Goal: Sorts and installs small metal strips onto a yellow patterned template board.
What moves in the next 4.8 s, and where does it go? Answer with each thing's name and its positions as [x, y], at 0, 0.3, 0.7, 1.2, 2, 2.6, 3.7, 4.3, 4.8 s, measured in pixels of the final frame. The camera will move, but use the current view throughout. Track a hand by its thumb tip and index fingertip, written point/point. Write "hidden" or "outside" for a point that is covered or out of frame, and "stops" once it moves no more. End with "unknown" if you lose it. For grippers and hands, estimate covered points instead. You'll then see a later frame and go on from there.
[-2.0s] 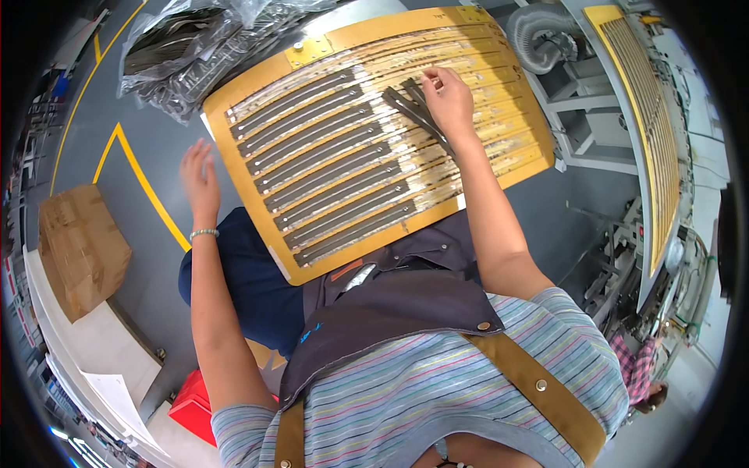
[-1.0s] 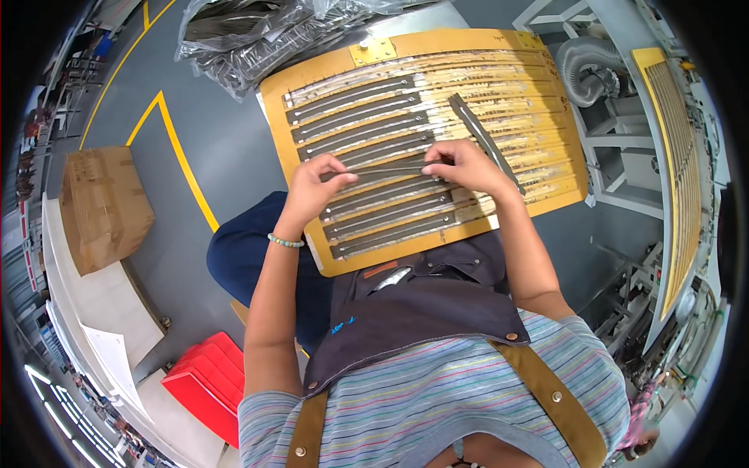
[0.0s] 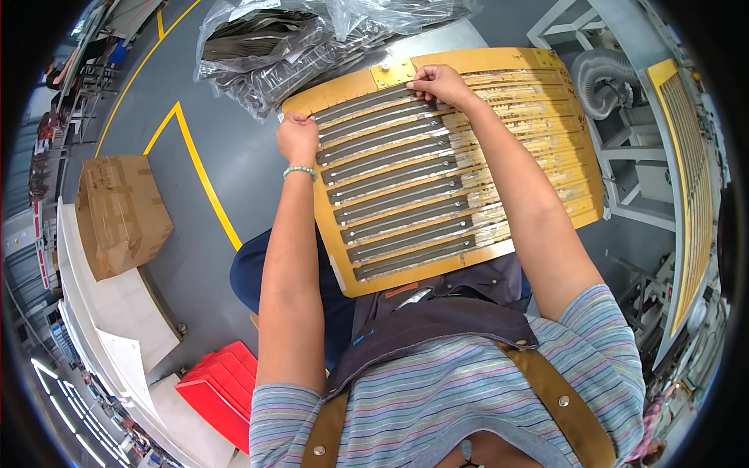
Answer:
left hand: [312, 119]/[303, 122] [311, 114]/[271, 122] [317, 112]/[273, 116] [315, 113]/[273, 117] [401, 113]/[407, 98] [409, 110]/[419, 93] [402, 117]/[407, 94] [273, 163]/[267, 153] [312, 168]/[312, 181]
right hand: [405, 85]/[412, 86] [404, 86]/[412, 87] [409, 85]/[416, 85] [408, 88]/[413, 85] [448, 86]/[454, 83] [450, 85]/[456, 84] [453, 87]/[456, 85] [495, 114]/[502, 100] [510, 140]/[501, 134]

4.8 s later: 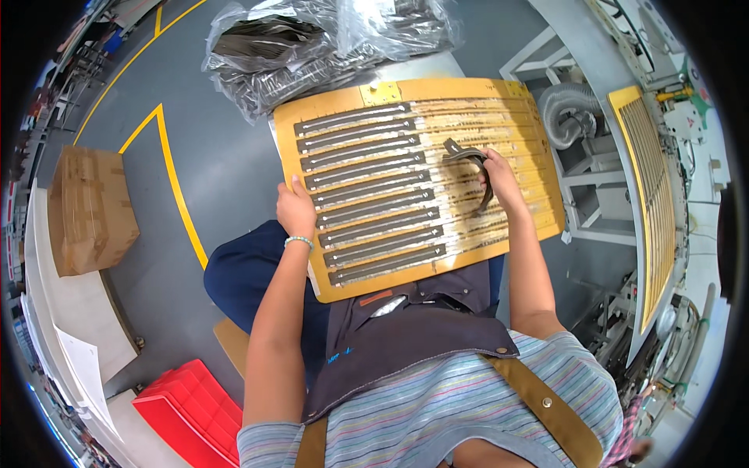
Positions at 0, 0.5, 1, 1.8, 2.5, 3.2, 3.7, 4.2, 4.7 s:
dark gray zipper strip: [477, 166] [351, 1] hidden hidden hidden hidden hidden hidden hidden
right hand: [479, 161]/[472, 156] outside [406, 129]/[399, 118] [344, 162]/[341, 138] [434, 127]/[432, 124] [415, 124]/[414, 124] [416, 122]/[415, 123] [417, 125]/[414, 123] [417, 142]/[415, 127]

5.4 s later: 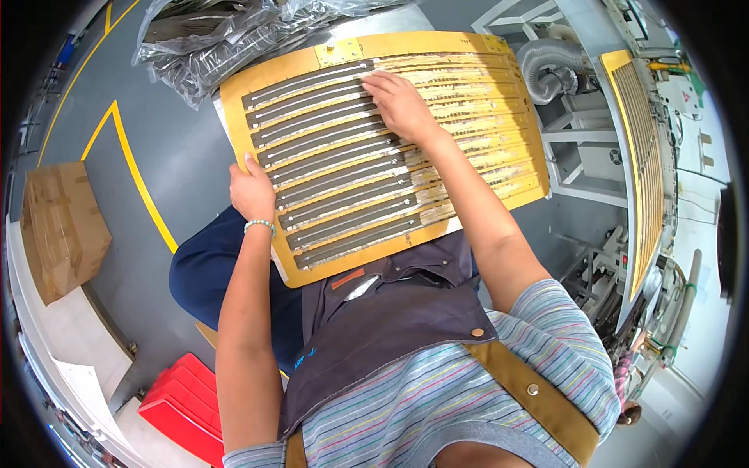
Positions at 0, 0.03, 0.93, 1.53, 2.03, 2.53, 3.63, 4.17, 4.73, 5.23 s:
left hand: [246, 154]/[245, 168] [247, 154]/[245, 168] [248, 153]/[246, 169] [246, 152]/[242, 167] [246, 152]/[243, 168] [272, 159]/[262, 149] outside outside [360, 167]/[370, 141] [366, 143]/[375, 125]
right hand: [376, 99]/[366, 84] [371, 102]/[360, 87] [392, 123]/[380, 108] [285, 158]/[274, 136] [397, 105]/[391, 98] [371, 150]/[361, 131] [392, 153]/[389, 133] [394, 126]/[393, 116] [384, 115]/[380, 114] [388, 119]/[385, 111]

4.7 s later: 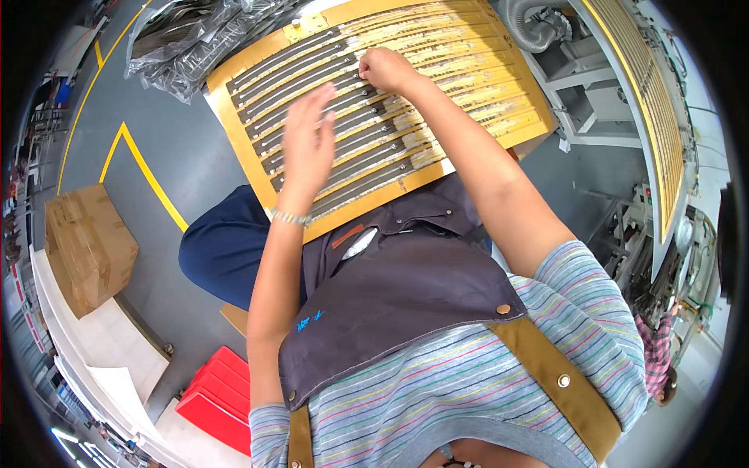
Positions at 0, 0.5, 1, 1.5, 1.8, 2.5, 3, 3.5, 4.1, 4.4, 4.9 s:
left hand: [329, 113]/[334, 88] [348, 101]/[353, 83] [345, 96]/[358, 82] [349, 99]/[360, 84] [365, 93]/[370, 78] [309, 214]/[315, 190] [396, 168]/[404, 146] [292, 198]/[299, 172] [369, 159]/[377, 138] [261, 209]/[267, 188] [346, 216]/[356, 189]
right hand: [365, 75]/[362, 75] [368, 78]/[364, 70] [366, 75]/[365, 73] [372, 72]/[371, 71] [428, 85]/[425, 82] [645, 289]/[648, 300] [442, 130]/[443, 122] stops

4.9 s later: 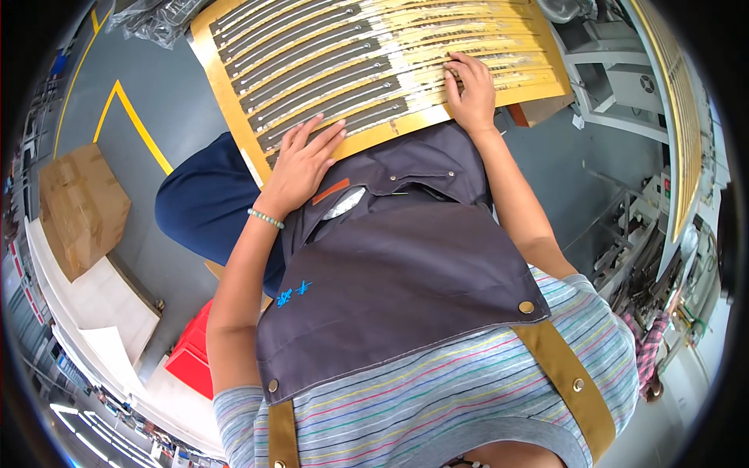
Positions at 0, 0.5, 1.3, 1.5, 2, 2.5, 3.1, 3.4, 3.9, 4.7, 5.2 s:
yellow slotted template board: [380, 58] [380, 58] [377, 44] [377, 43] [380, 41] [381, 35] [384, 40] stops
left hand: [330, 161]/[342, 132] [386, 139]/[398, 112] [289, 156]/[252, 145] [286, 152]/[251, 147] [278, 133]/[258, 141] [251, 131]/[249, 136] [230, 92]/[239, 106] stops
right hand: [448, 75]/[448, 67] [448, 74]/[447, 65] [396, 113]/[379, 100] [360, 134]/[342, 116] [309, 162]/[286, 136] [294, 151]/[273, 129] [279, 120]/[264, 97] [324, 74]/[308, 53] [312, 53]/[303, 35] [287, 43]/[278, 32] [286, 26]/[281, 13]

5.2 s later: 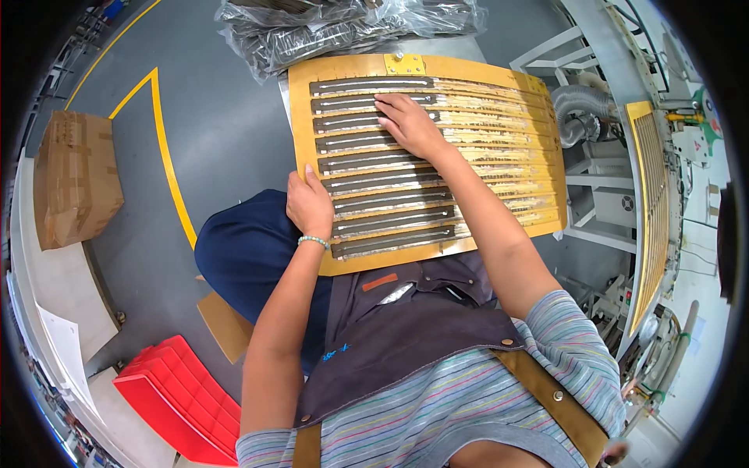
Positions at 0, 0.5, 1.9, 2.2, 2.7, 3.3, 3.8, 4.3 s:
yellow slotted template board: [433, 158] [431, 157] [435, 162] [445, 161] [461, 199] [609, 273] [617, 290] [646, 292]
left hand: [307, 166]/[305, 180] [308, 167]/[305, 182] [318, 117]/[280, 120] [298, 124]/[307, 125] [234, 189]/[250, 189] [355, 149]/[380, 143] [623, 184]/[615, 188] [651, 205]/[648, 198]
right hand: [377, 122]/[375, 106] [358, 100]/[355, 87] [505, 226]/[509, 224] [517, 222]/[513, 210] [532, 257]/[530, 236] [593, 356]/[599, 340] [570, 382]/[576, 371] [600, 352]/[614, 330]

